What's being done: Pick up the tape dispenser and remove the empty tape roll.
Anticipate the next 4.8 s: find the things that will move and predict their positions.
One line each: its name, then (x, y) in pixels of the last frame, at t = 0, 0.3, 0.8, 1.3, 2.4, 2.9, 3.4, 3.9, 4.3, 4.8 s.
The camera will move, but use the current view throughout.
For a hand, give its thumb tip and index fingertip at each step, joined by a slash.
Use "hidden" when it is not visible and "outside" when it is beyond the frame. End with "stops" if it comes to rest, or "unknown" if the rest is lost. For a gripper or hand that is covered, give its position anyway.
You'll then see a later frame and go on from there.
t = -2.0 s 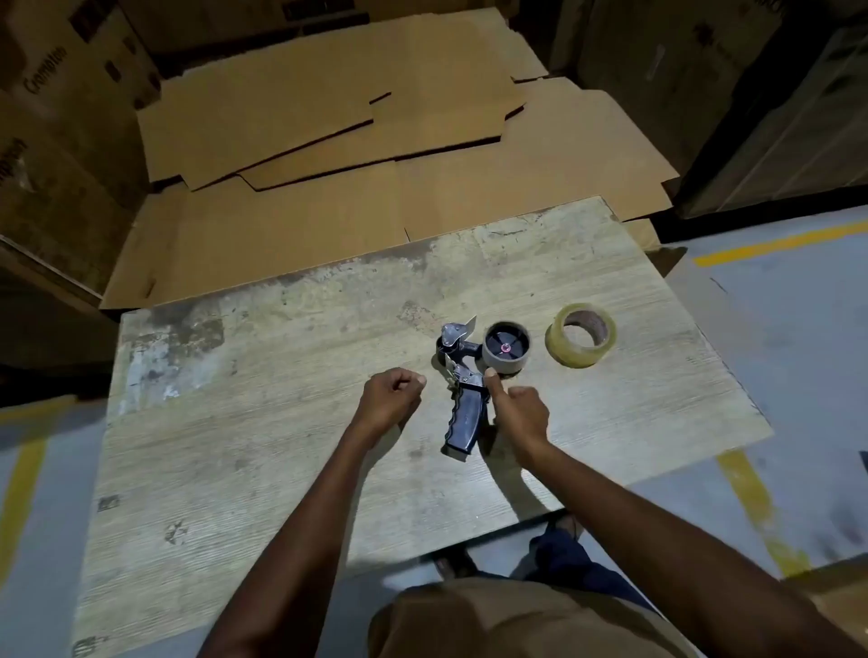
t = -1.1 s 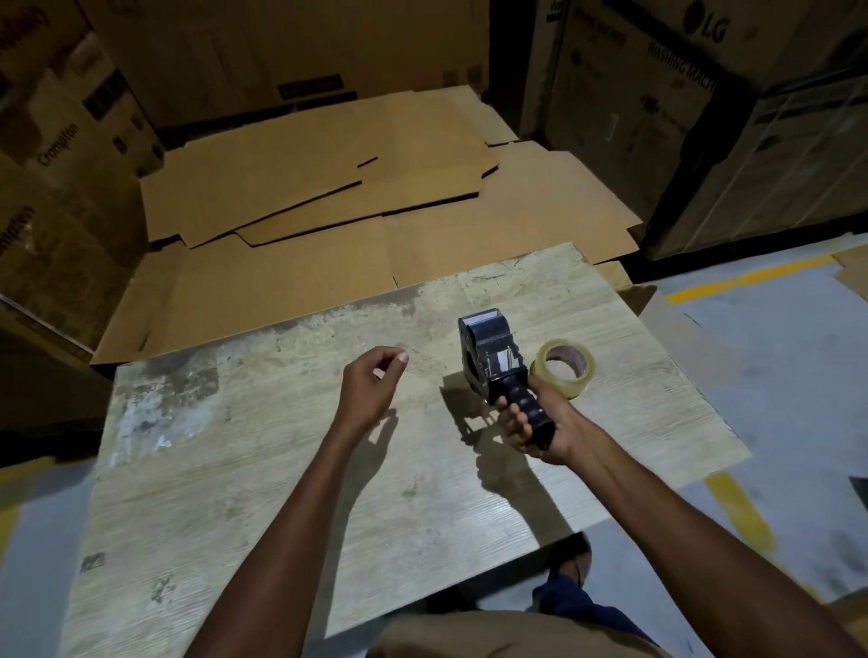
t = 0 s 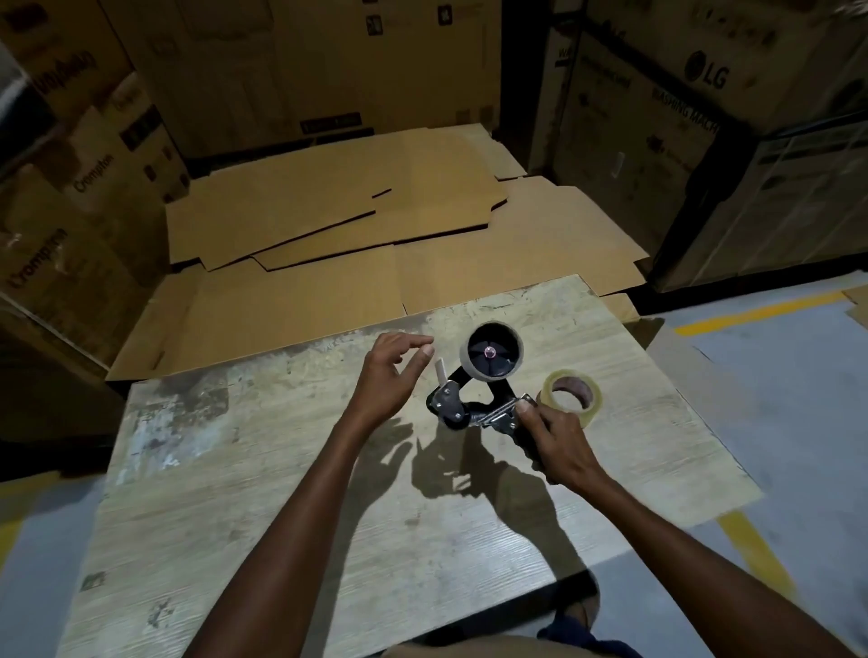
black handheld tape dispenser: (492, 411) (499, 419) (512, 415) (485, 446) (457, 452) (457, 450) (452, 455) (455, 453) stops
empty cardboard tape core: (491, 351) (489, 359) (508, 354) (461, 389) (485, 416) (485, 416) (493, 463) (492, 463) (495, 454) (498, 446)
left hand: (427, 347)/(434, 342) (446, 339)/(463, 330) (433, 331)/(471, 338) (424, 316)/(474, 339) (414, 430)/(410, 431) (470, 466)/(424, 408) (438, 444)/(436, 436) (466, 403)/(430, 430) (456, 402)/(422, 430) (458, 400)/(434, 438)
right hand: (521, 400)/(524, 434) (529, 401)/(518, 437) (543, 400)/(531, 439) (505, 423)/(517, 458) (491, 444)/(501, 486) (529, 440)/(533, 437) (478, 481)/(501, 424) (486, 486)/(492, 432) (481, 483)/(507, 426) (478, 475)/(505, 424)

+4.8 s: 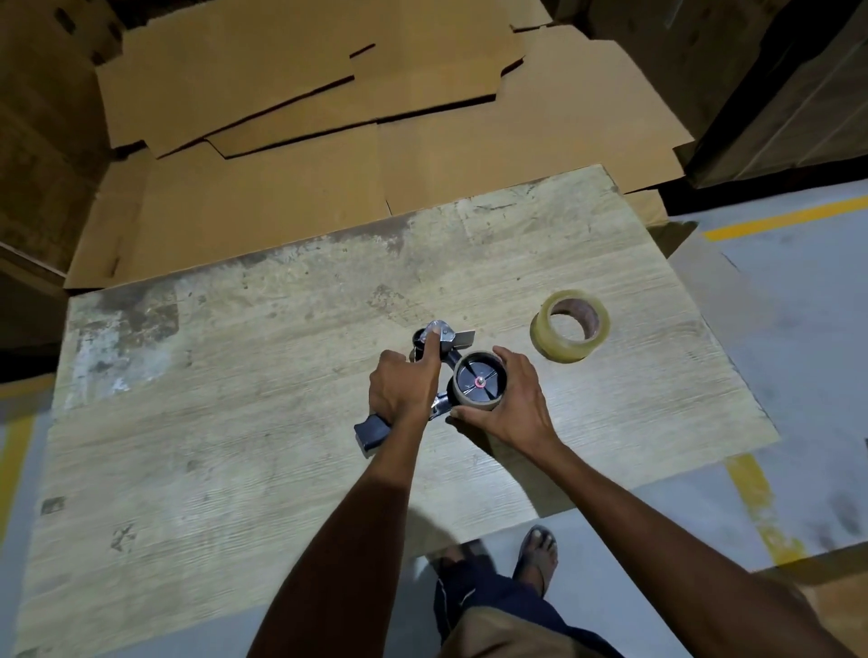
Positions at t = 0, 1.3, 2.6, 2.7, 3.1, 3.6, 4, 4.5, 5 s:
left hand: (434, 328)/(408, 368) (441, 322)/(422, 376) stops
right hand: (454, 413)/(490, 355) (471, 408)/(479, 353) (509, 366)/(516, 352) (500, 362)/(506, 347) (508, 373)/(500, 364) (510, 380)/(500, 366) (478, 412)/(481, 396) (494, 406)/(486, 405) (501, 358)/(504, 347)

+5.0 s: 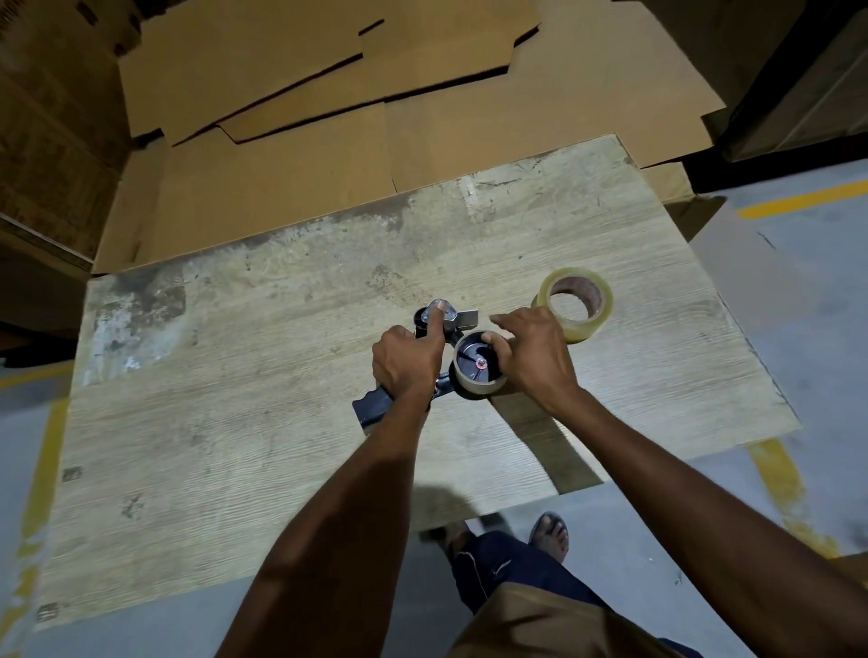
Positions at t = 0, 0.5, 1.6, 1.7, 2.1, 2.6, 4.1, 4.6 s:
right hand: (495, 338)/(500, 327) (509, 350)/(498, 339) (505, 360)/(489, 337) (508, 363)/(491, 337) (495, 386)/(495, 370) (498, 379)/(494, 379) (475, 383)/(483, 326) (471, 373)/(493, 330)

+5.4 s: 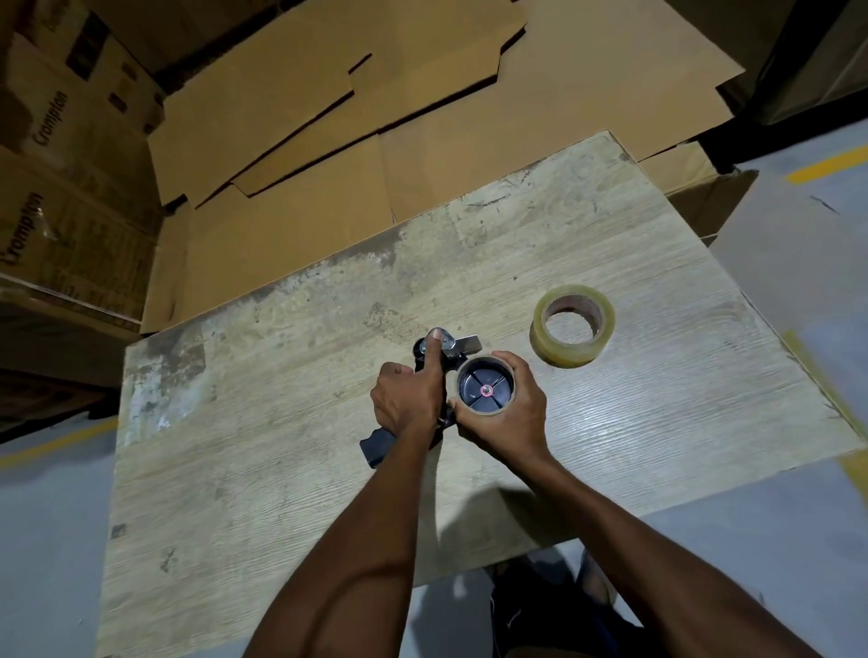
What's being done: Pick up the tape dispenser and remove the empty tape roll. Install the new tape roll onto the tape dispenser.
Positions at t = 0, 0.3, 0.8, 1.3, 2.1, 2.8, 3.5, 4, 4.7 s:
black handheld tape dispenser: (437, 399) (436, 399) (441, 401) (443, 403) (438, 405) (388, 423) (375, 431) stops
empty cardboard tape core: (486, 387) (483, 387) (546, 325) (671, 362) (665, 389) stops
full yellowish tape roll: (572, 326) (572, 326) (572, 326) (572, 326) (571, 327) (519, 345) (454, 368) (444, 370) (443, 368)
left hand: (433, 331)/(416, 376) (434, 332)/(418, 380) (439, 332)/(421, 383) (435, 334)/(416, 392) (429, 337)/(413, 390) (381, 351)/(370, 398) (398, 345)/(407, 314) (384, 340)/(395, 353) (375, 337)/(384, 350)
right hand: (454, 402)/(489, 356) (457, 407)/(476, 355) (517, 353)/(555, 290) (635, 378)/(710, 338) (549, 361)/(604, 275) (498, 391)/(540, 304) (432, 422)/(456, 319) (435, 411)/(439, 318) (420, 414)/(432, 330)

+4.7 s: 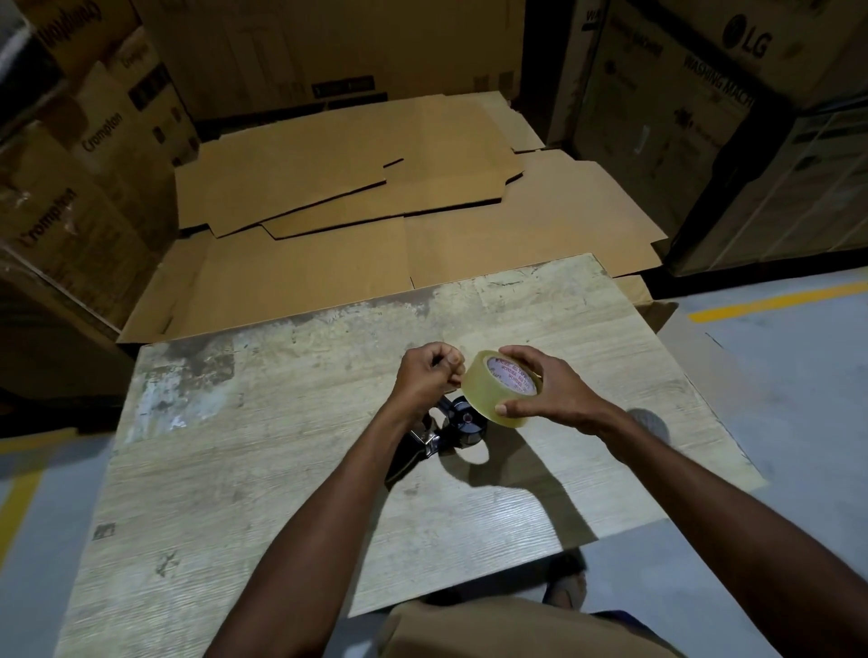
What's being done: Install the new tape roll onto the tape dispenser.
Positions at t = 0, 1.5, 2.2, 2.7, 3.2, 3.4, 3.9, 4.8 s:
full yellowish tape roll: (499, 387) (486, 400) (474, 406) (463, 407) (470, 410) stops
left hand: (454, 354)/(461, 365) (427, 409)/(461, 385) (406, 402)/(406, 400) (437, 397)/(427, 417) (444, 401)/(435, 395) (449, 403)/(433, 397) (445, 401)/(421, 400) (448, 411)/(416, 403)
right hand: (497, 410)/(501, 354) (471, 422)/(492, 361) (464, 437)/(478, 369) (450, 440)/(474, 370) (499, 398)/(498, 398) (500, 398)/(500, 398) (488, 398)/(504, 410) (488, 404)/(507, 424)

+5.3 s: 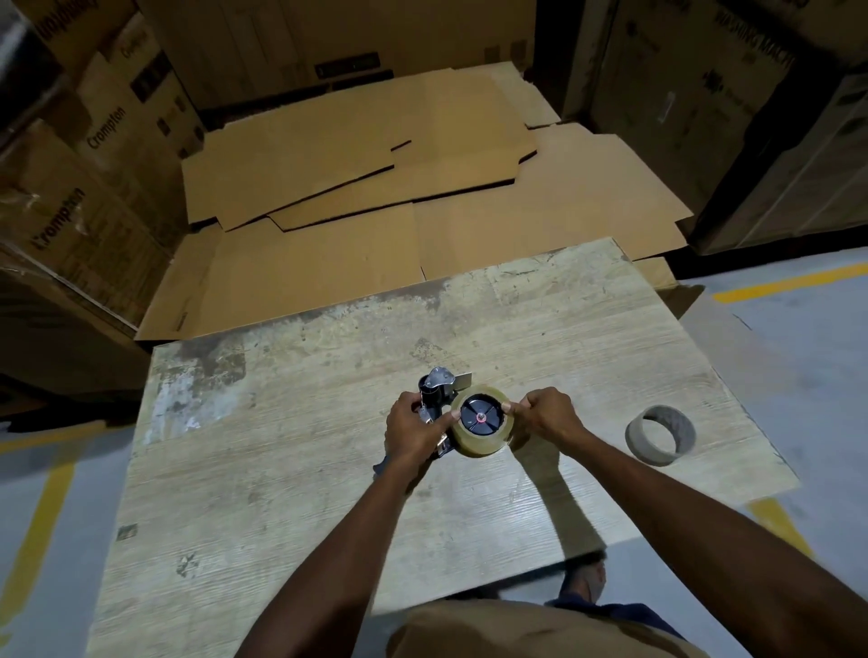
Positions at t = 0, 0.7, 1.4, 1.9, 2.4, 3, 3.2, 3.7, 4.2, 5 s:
black handheld tape dispenser: (435, 426) (432, 432) (440, 435) (488, 418) (493, 394) (502, 375) (509, 370) (497, 392) (477, 435) (505, 422)
full yellowish tape roll: (481, 419) (480, 421) (486, 425) (503, 399) (513, 368) (521, 361) (538, 353) (530, 365) (506, 400) (520, 374)
left hand: (459, 412)/(431, 405) (390, 417)/(383, 446) (370, 420)/(371, 425) (440, 395)/(450, 377) (438, 367)/(475, 349) (459, 347)/(480, 351) (456, 332)/(469, 321) (452, 346)/(459, 333) (455, 386)/(461, 381) (496, 407)/(482, 387)
right hand: (502, 405)/(524, 425) (464, 428)/(465, 469) (446, 419)/(418, 448) (514, 403)/(479, 432) (515, 372)/(476, 415) (524, 353)/(486, 395) (533, 350)/(497, 391) (521, 379)/(490, 415) (497, 426)/(475, 471) (512, 413)/(505, 463)

